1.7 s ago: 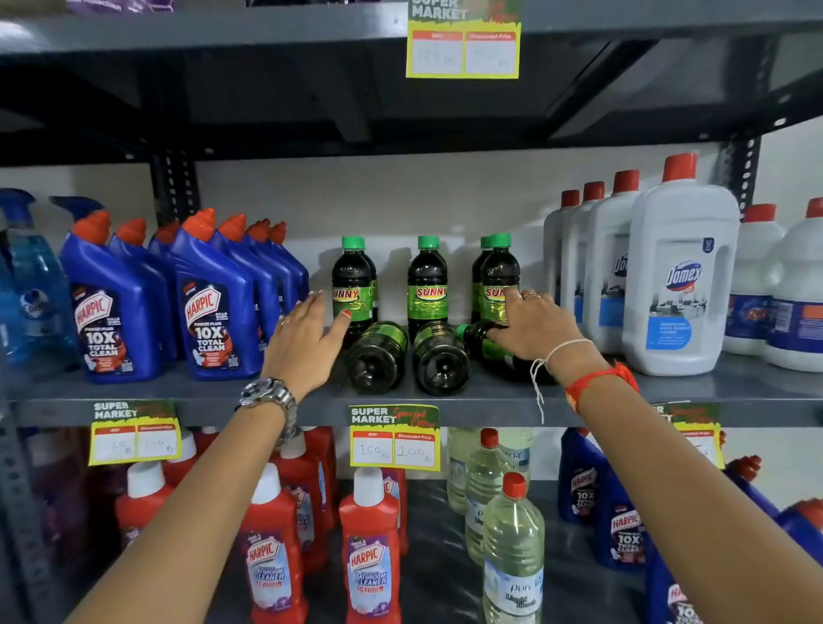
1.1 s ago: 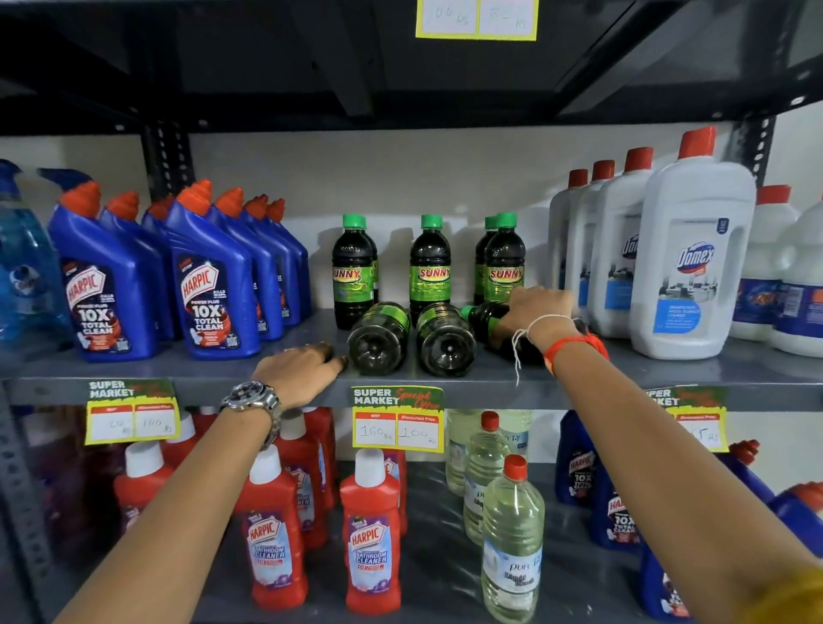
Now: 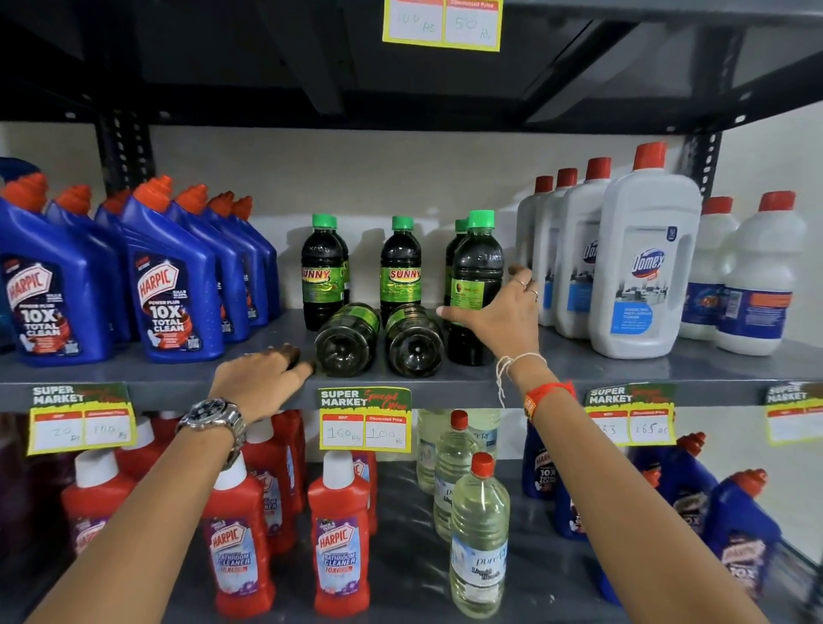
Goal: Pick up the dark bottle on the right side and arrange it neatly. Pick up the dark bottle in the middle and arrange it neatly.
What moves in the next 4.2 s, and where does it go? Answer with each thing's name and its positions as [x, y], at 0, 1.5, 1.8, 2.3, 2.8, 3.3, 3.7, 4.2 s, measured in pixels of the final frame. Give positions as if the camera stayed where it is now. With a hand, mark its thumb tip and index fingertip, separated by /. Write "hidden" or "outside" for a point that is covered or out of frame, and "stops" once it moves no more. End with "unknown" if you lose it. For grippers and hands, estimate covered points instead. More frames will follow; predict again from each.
dark Sunny bottle with green cap: [475, 291] [491, 290] stops
dark Sunny bottle with green cap: [414, 341] [414, 341] [414, 341] [412, 343] [409, 278] [405, 291] stops
left hand: [295, 366]/[308, 353] [292, 373]/[301, 359] [271, 383]/[314, 353] [310, 364]/[298, 353] stops
right hand: [436, 308]/[512, 274] [464, 305]/[537, 274] [389, 309]/[422, 271] [367, 336]/[398, 331] [379, 292]/[434, 238] [377, 303]/[434, 251] [376, 296]/[434, 245] [374, 307]/[429, 261]

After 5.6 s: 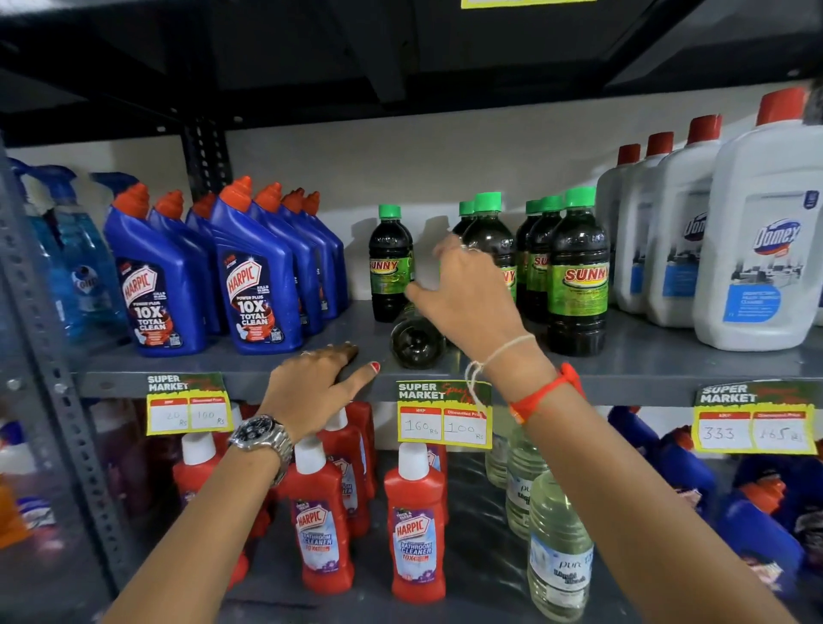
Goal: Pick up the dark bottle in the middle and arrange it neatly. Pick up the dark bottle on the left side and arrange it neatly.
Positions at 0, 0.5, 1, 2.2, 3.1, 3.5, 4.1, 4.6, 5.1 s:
dark Sunny bottle with green cap: [490, 268] [490, 268] [490, 268] [490, 268] [490, 268] [488, 276] [475, 276] stops
dark Sunny bottle with green cap: [418, 333] [419, 333] [419, 333] [386, 279] stops
left hand: [376, 368]/[359, 342] [376, 367]/[356, 349] [376, 367]/[355, 357] [376, 367]/[357, 350] [375, 365]/[357, 348] [389, 332]/[339, 293] [412, 336]/[382, 326] [415, 347]/[375, 330] [395, 364]/[358, 353]

